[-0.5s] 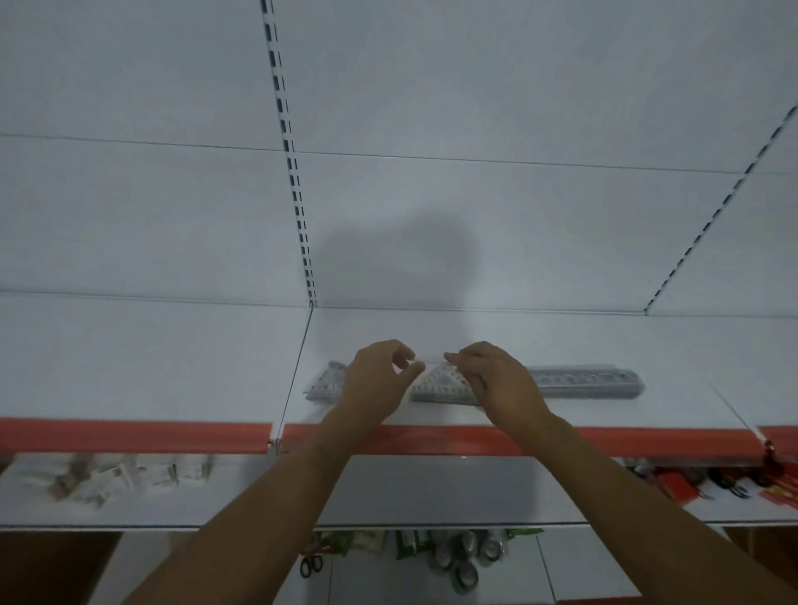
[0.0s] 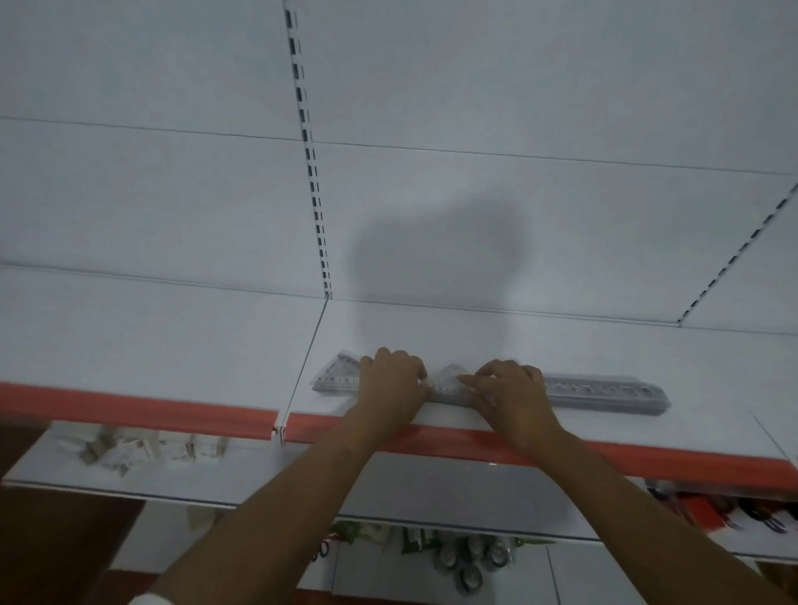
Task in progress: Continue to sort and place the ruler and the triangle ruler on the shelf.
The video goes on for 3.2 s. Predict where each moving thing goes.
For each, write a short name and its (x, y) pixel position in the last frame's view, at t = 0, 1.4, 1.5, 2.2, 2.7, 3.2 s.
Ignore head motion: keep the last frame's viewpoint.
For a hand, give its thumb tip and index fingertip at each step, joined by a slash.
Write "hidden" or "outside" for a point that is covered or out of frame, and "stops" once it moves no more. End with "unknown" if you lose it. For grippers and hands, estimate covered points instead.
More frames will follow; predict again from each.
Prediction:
left hand: (432, 376)/(423, 367) (434, 394)/(414, 370) (433, 373)/(403, 345) (383, 362)/(345, 351) (312, 392)/(303, 385) (313, 391)/(307, 385)
right hand: (470, 397)/(462, 381) (465, 400)/(466, 347) (462, 404)/(464, 347) (459, 412)/(463, 351) (375, 395)/(385, 377) (372, 393)/(384, 375)

